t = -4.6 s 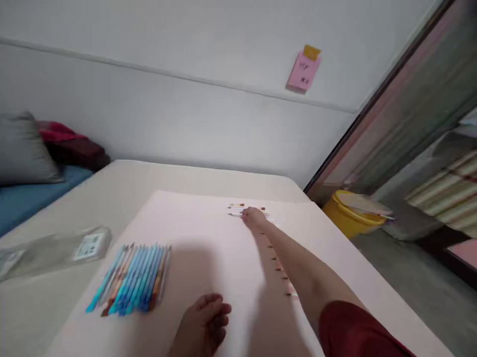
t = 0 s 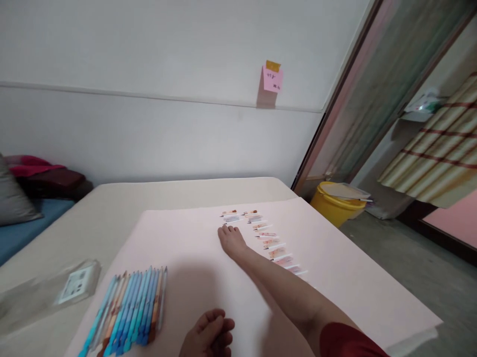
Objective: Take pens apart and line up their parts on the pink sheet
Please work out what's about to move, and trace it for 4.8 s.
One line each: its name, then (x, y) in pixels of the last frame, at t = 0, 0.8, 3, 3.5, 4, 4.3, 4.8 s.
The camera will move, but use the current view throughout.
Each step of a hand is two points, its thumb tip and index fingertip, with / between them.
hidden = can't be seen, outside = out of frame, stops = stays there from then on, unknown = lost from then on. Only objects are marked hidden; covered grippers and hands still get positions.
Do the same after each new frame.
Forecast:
pale grey pen barrel: (162, 299) (162, 299) hidden (221, 332) (221, 345) (235, 353) outside
left hand: (227, 313)/(219, 312) (221, 315)/(216, 313) (204, 338)/(204, 330) (203, 318)/(205, 319) (213, 299)/(215, 298) (213, 309)/(218, 308) (210, 317)/(215, 328)

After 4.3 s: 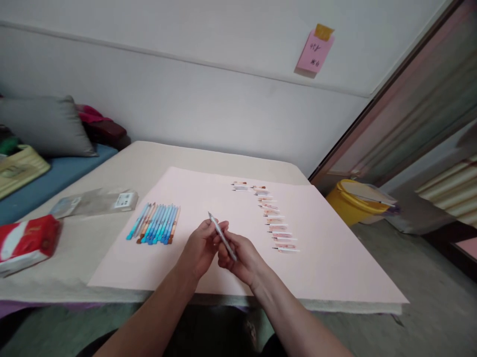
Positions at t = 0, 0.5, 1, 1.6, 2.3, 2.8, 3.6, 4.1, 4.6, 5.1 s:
pale grey pen barrel: (227, 245) (218, 251) (222, 248) (227, 250) (229, 253) (227, 253) stops
right hand: (225, 229)/(218, 241) (220, 234)/(218, 248) (223, 232)/(221, 248) (225, 234)/(223, 247) (225, 235)/(224, 249) stops

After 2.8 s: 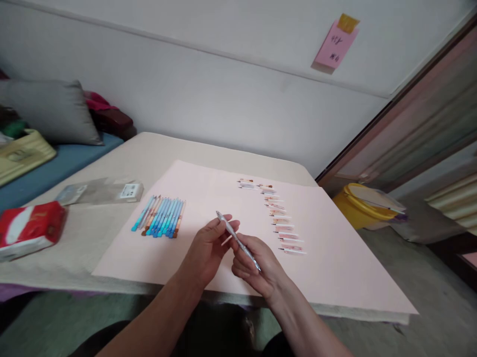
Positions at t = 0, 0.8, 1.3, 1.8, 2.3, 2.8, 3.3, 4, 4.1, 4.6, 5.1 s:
translucent grey pen grip section: hidden hidden hidden hidden hidden (217, 216) (211, 213) (214, 214) (215, 213) (209, 212) (197, 207)
left hand: (224, 223)/(229, 220) (225, 223)/(231, 219) (224, 223)/(231, 221) (225, 224)/(231, 222) (227, 225)/(230, 229) (223, 221)/(224, 225) (216, 216)/(217, 221) (216, 219)/(223, 216) (219, 221)/(224, 215) (217, 220)/(217, 215) (207, 214)/(206, 210)
right hand: (238, 232)/(236, 247) (238, 232)/(237, 248) (238, 232)/(237, 249) (238, 231)/(237, 248) (237, 232)/(236, 249) (238, 232)/(237, 249) (237, 234)/(235, 250) (238, 234)/(236, 249) (238, 233)/(237, 248) (238, 235)/(232, 248) (238, 237)/(228, 239)

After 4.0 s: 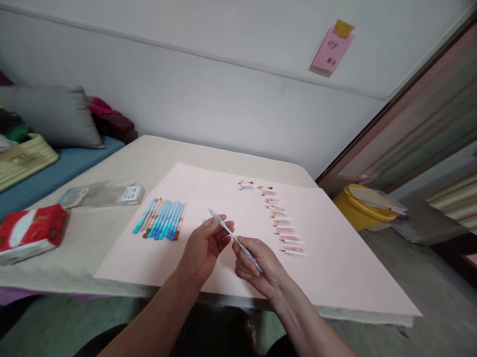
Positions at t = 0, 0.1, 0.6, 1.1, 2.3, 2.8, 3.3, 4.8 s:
translucent grey pen grip section: (215, 216) (216, 215) (211, 214) (200, 210) (223, 222) (218, 218) (213, 217) (222, 226)
white pen refill: (228, 230) (228, 229) (226, 232) (219, 227) (230, 237) (232, 235) (232, 233) (239, 227)
left hand: (218, 220)/(224, 217) (221, 222)/(225, 217) (219, 222)/(218, 217) (208, 216)/(207, 212) (226, 231)/(226, 227) (223, 227)/(224, 221) (221, 226)/(223, 221) (227, 230)/(231, 230)
right hand: (239, 235)/(238, 250) (239, 235)/(238, 250) (239, 237)/(234, 250) (239, 239)/(229, 240) (236, 241)/(237, 243) (239, 241)/(237, 239) (241, 241)/(239, 239) (250, 235)/(248, 233)

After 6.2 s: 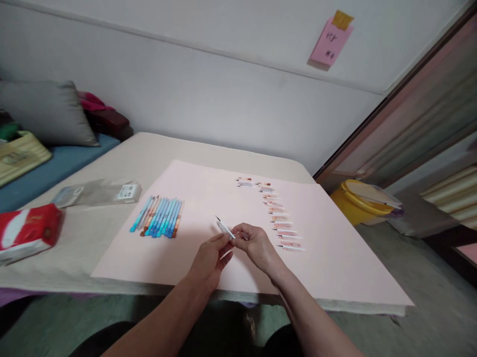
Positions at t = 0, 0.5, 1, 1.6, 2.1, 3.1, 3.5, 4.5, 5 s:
translucent grey pen grip section: (223, 229) (228, 223) (243, 195) (247, 192) stops
white pen refill: (227, 228) (232, 221) (245, 193) stops
peach pen with brown end: (178, 221) (178, 221) (178, 221) (178, 221) (178, 221) (178, 221) (178, 221) (178, 221) (181, 211)
left hand: (229, 233)/(231, 232) (229, 237)/(226, 234) (231, 234)/(227, 232) (229, 233)/(227, 231) (227, 234)/(226, 232) (227, 234)/(225, 231) (228, 233)/(226, 230) (223, 233)/(224, 233) (182, 223)/(181, 226)
right hand: (234, 241)/(232, 238) (238, 231)/(236, 229) (252, 200)/(251, 198) (252, 194)/(253, 192) unknown

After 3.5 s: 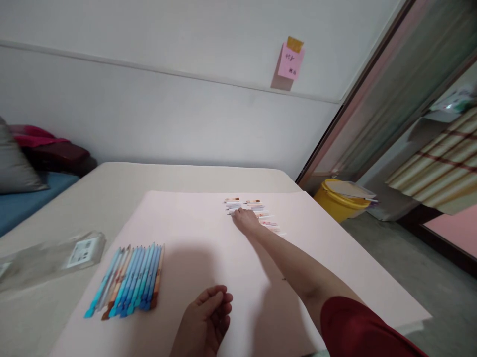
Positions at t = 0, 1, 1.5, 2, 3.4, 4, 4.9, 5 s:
peach pen with brown end: (158, 280) (158, 280) (160, 265) (189, 271) (200, 289) (206, 292) (203, 303) (206, 295)
left hand: (223, 293)/(221, 287) (217, 302)/(218, 299) (162, 287)/(161, 290) (193, 280)/(191, 291) (204, 291)/(203, 302) (214, 301)/(223, 300) (193, 289)/(195, 289) (193, 290)/(197, 278)
right hand: (236, 216)/(238, 214) (236, 326)/(236, 315) (236, 329)/(234, 321) (229, 310)/(226, 312) (217, 317)/(218, 339) (223, 316)/(226, 342) (219, 331)/(222, 356) (223, 326)/(225, 349)

